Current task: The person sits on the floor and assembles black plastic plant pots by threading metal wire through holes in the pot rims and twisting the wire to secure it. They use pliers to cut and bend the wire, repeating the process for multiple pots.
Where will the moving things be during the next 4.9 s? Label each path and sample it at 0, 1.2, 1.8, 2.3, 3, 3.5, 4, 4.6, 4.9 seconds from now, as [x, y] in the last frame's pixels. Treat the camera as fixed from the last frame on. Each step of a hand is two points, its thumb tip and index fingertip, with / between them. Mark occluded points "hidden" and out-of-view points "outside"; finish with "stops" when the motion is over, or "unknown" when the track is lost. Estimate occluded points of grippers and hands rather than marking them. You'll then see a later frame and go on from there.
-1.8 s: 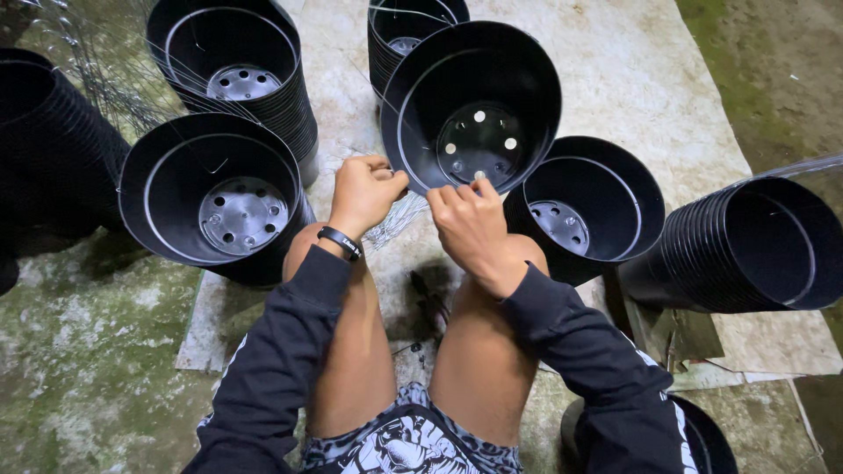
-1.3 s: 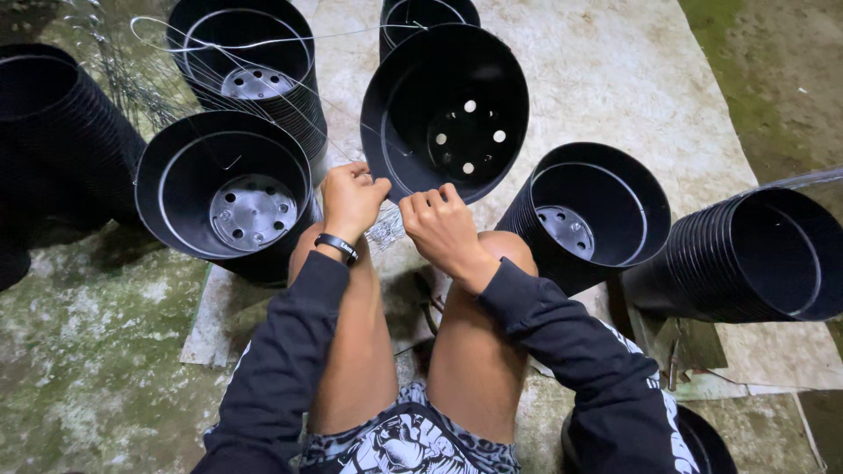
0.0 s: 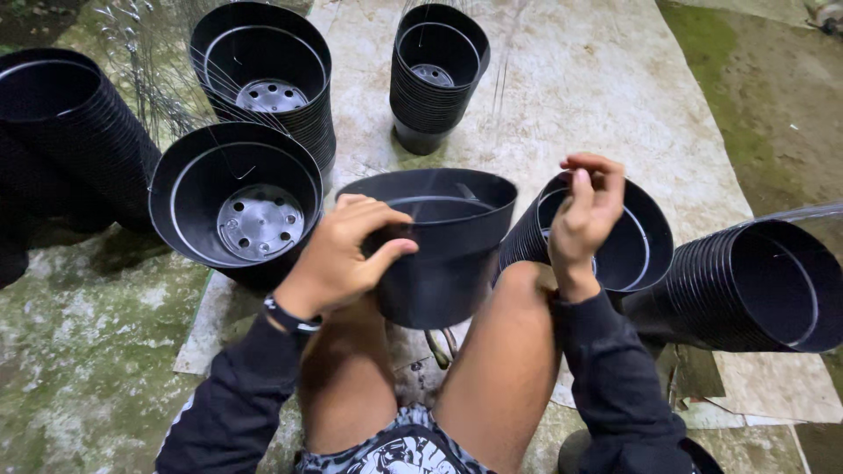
metal wire hanger: [498, 92] [514, 145] [495, 133] [504, 136] [509, 137] [512, 135] [506, 137] stops
left hand: [407, 249]/[401, 227] [451, 264]/[450, 258] [446, 268]/[449, 262] [444, 258]/[446, 243] [461, 241]/[457, 239] stops
right hand: [578, 166]/[573, 155] [463, 241]/[461, 245] [453, 228]/[459, 240] [459, 226]/[460, 232] [453, 273]/[463, 256] [466, 261]/[463, 260] [464, 252]/[465, 250] [450, 266]/[458, 256] [450, 269]/[460, 264]

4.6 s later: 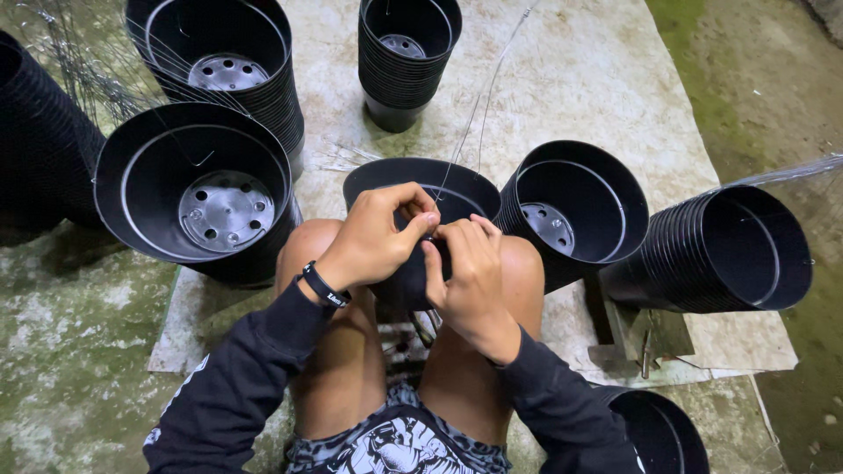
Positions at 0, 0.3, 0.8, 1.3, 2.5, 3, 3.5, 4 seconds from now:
black plastic plant pot: [421, 224] [423, 224] [422, 242] [436, 244] [419, 257] [417, 258] [427, 235] [820, 222]
metal wire hanger: [477, 116] [479, 116] [456, 91] [431, 63] [449, 117] [431, 108] hidden hidden
left hand: [433, 214]/[431, 216] [435, 218]/[432, 219] [366, 199]/[355, 169] [378, 259]/[353, 235] [430, 36]/[441, 66] [420, 16]/[434, 49] outside/[418, 21] unknown
right hand: [427, 246]/[435, 236] [427, 249]/[436, 243] [495, 185]/[496, 194] [543, 179]/[546, 146] [422, 344]/[393, 320] [417, 340]/[388, 324] [421, 329]/[400, 310] [691, 312]/[725, 272]

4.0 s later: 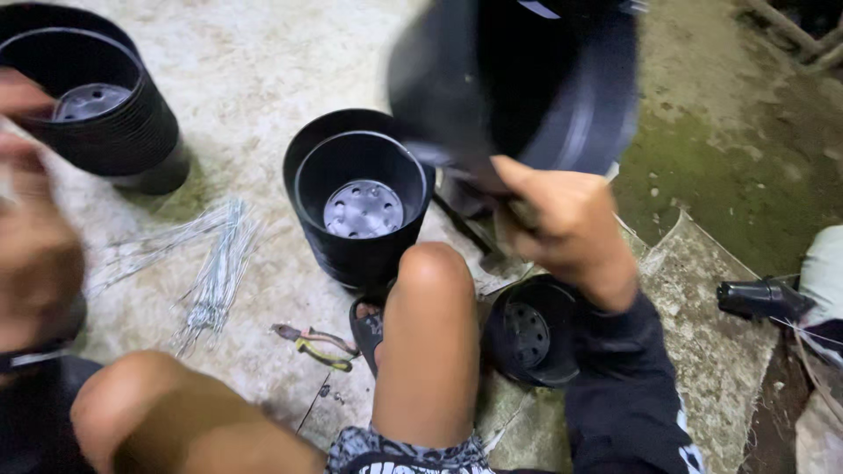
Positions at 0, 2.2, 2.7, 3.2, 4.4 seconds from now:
black plastic plant pot: [514, 86] [514, 163] [506, 152] [504, 142] [504, 142]
right hand: [493, 207]/[490, 162] [484, 213]/[494, 218] [484, 205]/[496, 196] [407, 226]/[400, 197] [309, 284]/[299, 270]

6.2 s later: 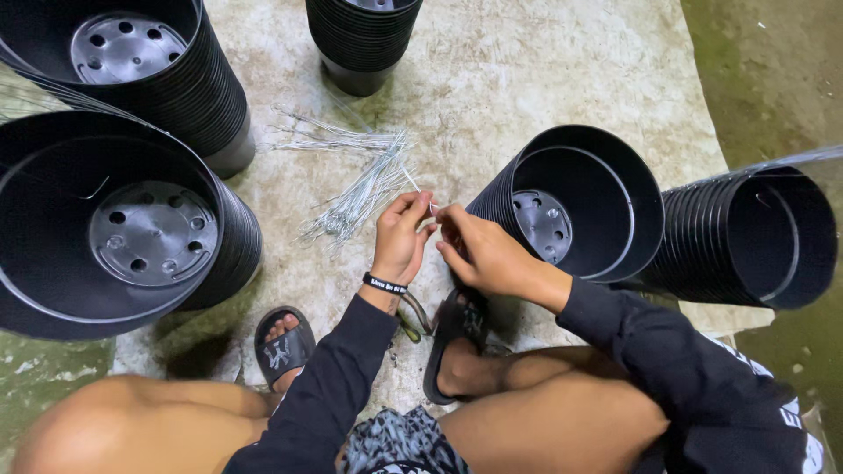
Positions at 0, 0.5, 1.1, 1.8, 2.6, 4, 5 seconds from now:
metal wire hanger: [411, 182] [426, 202] [420, 213] [399, 232] [411, 242] [415, 230] [393, 239]
left hand: [422, 198]/[426, 199] [416, 178]/[420, 179] [394, 169]/[397, 169] [330, 155]/[335, 157] [303, 140]/[306, 141] [413, 233]/[409, 229] [394, 244]/[392, 245]
right hand: [440, 248]/[440, 223] [439, 271]/[444, 238] [451, 284]/[452, 255] [479, 298]/[471, 275] [503, 338]/[496, 309] [416, 235]/[416, 225] [397, 238]/[403, 240]

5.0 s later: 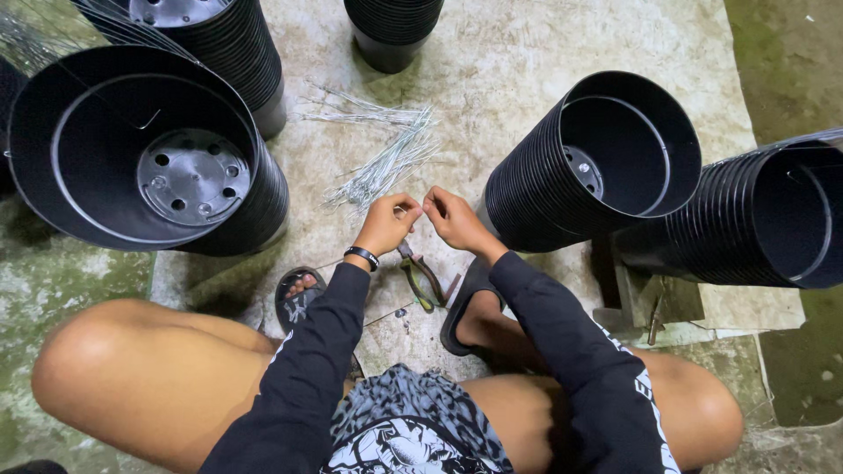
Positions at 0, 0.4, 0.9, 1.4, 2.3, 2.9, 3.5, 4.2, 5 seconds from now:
metal wire hanger: [419, 207] [409, 222] [371, 257] [366, 259] [365, 258] [364, 260] [346, 282] [359, 274] [359, 263]
pliers with yellow-green handles: [418, 273] [418, 273] [406, 264] [411, 259] [396, 265] [398, 268] [401, 276] [399, 277] [398, 268]
left hand: [420, 212]/[418, 213] [413, 218]/[409, 220] [390, 240]/[389, 242] [385, 244]/[386, 246] [382, 241]/[384, 243] [390, 245]/[386, 247] [393, 256]/[391, 257] [392, 257]/[390, 258] [389, 244]/[389, 246]
right hand: [424, 206]/[429, 208] [408, 218]/[412, 224] [395, 283]/[422, 259] [411, 275]/[423, 264] [389, 278]/[377, 269] [387, 275]/[386, 269] [388, 283]/[395, 283] [387, 282]/[395, 284] [383, 274]/[388, 277]

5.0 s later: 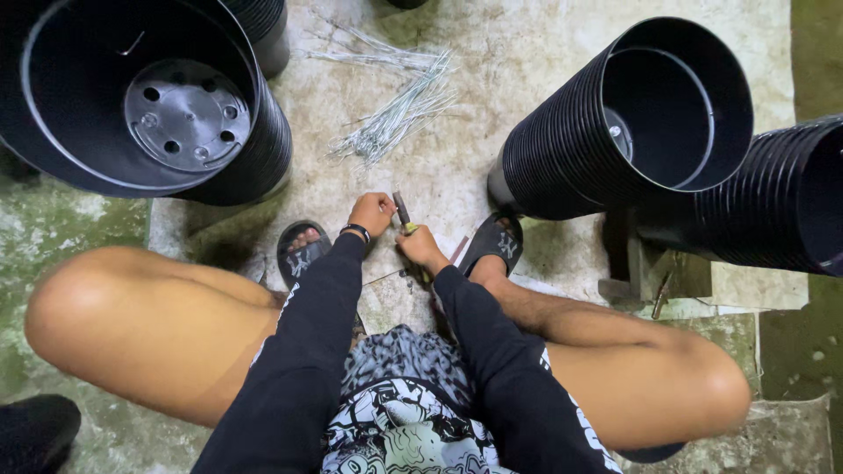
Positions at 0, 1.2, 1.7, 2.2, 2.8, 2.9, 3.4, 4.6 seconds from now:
metal wire hanger: [366, 219] [363, 229] [371, 224] [370, 225] [372, 231] [378, 234] [379, 237] [357, 238]
pliers with yellow-green handles: [407, 226] [434, 232] stops
left hand: [399, 200]/[398, 202] [421, 204]/[417, 203] [421, 205]/[417, 205] [417, 211]/[414, 212] [426, 230]/[428, 233] stops
right hand: [390, 232]/[395, 234] [414, 206]/[415, 205] [419, 200]/[422, 199] [419, 207]/[421, 208] [422, 235]/[419, 250] [424, 238]/[420, 252] [423, 244]/[423, 256] [417, 234]/[421, 235]

